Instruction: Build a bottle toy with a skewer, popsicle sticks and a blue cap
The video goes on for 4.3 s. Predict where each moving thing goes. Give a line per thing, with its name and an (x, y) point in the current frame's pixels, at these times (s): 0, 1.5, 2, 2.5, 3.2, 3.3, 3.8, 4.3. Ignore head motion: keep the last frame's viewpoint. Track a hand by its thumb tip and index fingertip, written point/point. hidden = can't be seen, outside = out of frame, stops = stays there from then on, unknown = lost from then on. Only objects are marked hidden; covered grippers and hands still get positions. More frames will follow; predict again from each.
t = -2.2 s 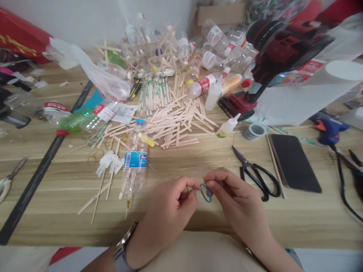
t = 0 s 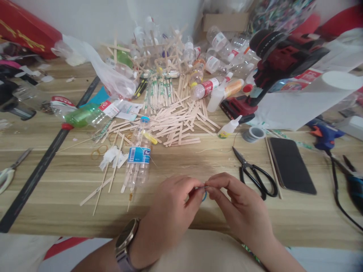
blue plastic cap ring: (204, 196) (205, 210) (203, 206) (207, 211) (205, 210) (204, 212) (201, 208) (194, 201)
thin brown string: (204, 187) (205, 196) (203, 192) (206, 196) (205, 194) (204, 195) (200, 191) (199, 192)
left hand: (199, 189)/(203, 194) (202, 199)/(202, 201) (200, 195)/(200, 197) (208, 197)/(202, 201) (207, 198)/(201, 201) (206, 200)/(200, 202) (200, 194)/(195, 195) (201, 190)/(193, 193)
right hand: (209, 185)/(206, 191) (203, 192)/(219, 194) (203, 188)/(215, 192) (206, 191)/(215, 195) (207, 191)/(214, 198) (207, 192)/(214, 199) (205, 189)/(207, 194) (205, 193)/(201, 198)

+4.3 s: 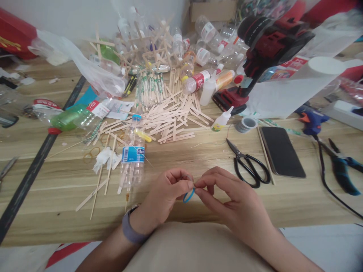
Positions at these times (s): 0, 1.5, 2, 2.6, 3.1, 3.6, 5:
blue plastic cap ring: (189, 195) (200, 194) (185, 181) (188, 178) (190, 179) (190, 177) (193, 178)
thin brown string: (194, 186) (203, 185) (193, 176) (181, 175) (186, 178) (191, 182) (194, 184)
left hand: (196, 184)/(189, 187) (193, 180)/(193, 184) (183, 171)/(186, 177) (185, 172)/(188, 176) (188, 172)/(188, 178) (188, 178)/(191, 185) (191, 181)/(193, 187)
right hand: (200, 187)/(196, 192) (209, 176)/(211, 187) (202, 173)/(202, 180) (193, 188)/(195, 183) (196, 184)/(203, 196) (198, 178)/(201, 189) (201, 179)/(205, 192)

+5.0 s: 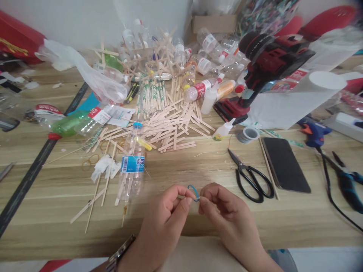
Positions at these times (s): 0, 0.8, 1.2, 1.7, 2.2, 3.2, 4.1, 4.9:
blue plastic cap ring: (193, 193) (185, 188) (189, 188) (191, 189) (190, 194) (191, 196) (190, 197) (188, 192)
thin brown string: (195, 199) (157, 178) (159, 183) (159, 182) (191, 198) (191, 194) (191, 195) (189, 200)
left hand: (192, 196)/(194, 202) (188, 201)/(191, 199) (189, 198)/(190, 200) (187, 198)/(189, 201) (182, 196)/(188, 201) (185, 195)/(194, 197) (185, 194)/(191, 200) (187, 203)/(191, 204)
right hand: (202, 195)/(206, 209) (197, 195)/(199, 202) (196, 195)/(198, 200) (197, 193)/(199, 198) (197, 192)/(198, 202) (197, 191)/(201, 201) (195, 194)/(208, 205) (199, 199)/(202, 205)

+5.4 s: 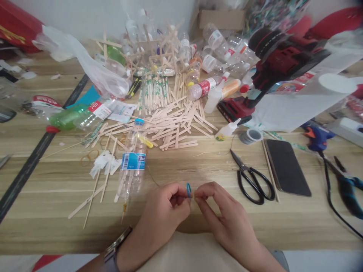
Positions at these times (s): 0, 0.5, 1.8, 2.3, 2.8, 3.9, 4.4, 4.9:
blue plastic cap ring: (189, 190) (195, 196) (189, 190) (193, 191) (193, 191) (195, 197) stops
thin brown string: (192, 197) (191, 202) (195, 198) (195, 201) (196, 201) (198, 201) (200, 204) (200, 201)
left hand: (185, 202)/(190, 205) (184, 202)/(192, 207) (190, 196)/(189, 202) (194, 197)/(194, 203) (195, 196)/(196, 201) (196, 201)/(198, 210) (198, 204)/(197, 215) (196, 201)/(195, 209)
right hand: (201, 197)/(196, 201) (201, 203)/(195, 211) (204, 193)/(204, 198) (197, 197)/(197, 204) (198, 200)/(198, 204) (203, 197)/(205, 204) stops

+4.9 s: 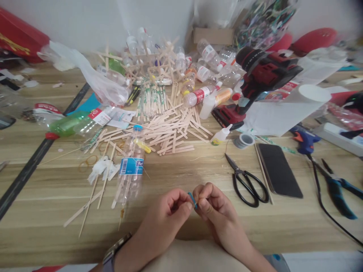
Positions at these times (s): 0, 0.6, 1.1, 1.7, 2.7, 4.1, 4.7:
blue plastic cap ring: (193, 200) (191, 198) (188, 195) (182, 192) (187, 196) (189, 195) (194, 202)
thin brown string: (196, 203) (195, 203) (192, 201) (186, 200) (189, 206) (190, 207) (192, 213)
left hand: (192, 203)/(192, 212) (195, 204)/(191, 209) (191, 205)/(187, 207) (181, 202)/(182, 209) (177, 207)/(186, 212) (179, 207)/(185, 218) (180, 214)/(187, 225)
right hand: (200, 197)/(202, 204) (199, 199)/(200, 206) (195, 198)/(197, 205) (201, 207)/(191, 199) (195, 207)/(191, 218) (200, 208)/(195, 219) (203, 215)/(197, 228)

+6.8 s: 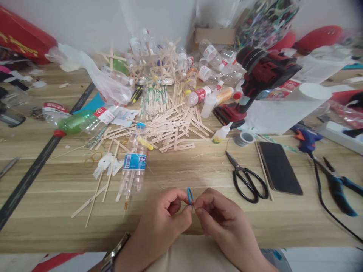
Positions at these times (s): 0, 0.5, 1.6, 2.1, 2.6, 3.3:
right hand: (199, 207)/(196, 216) (201, 208)/(196, 217) (193, 202)/(198, 208) (192, 200)/(197, 205) (190, 202)/(196, 208) (195, 203)/(196, 209)

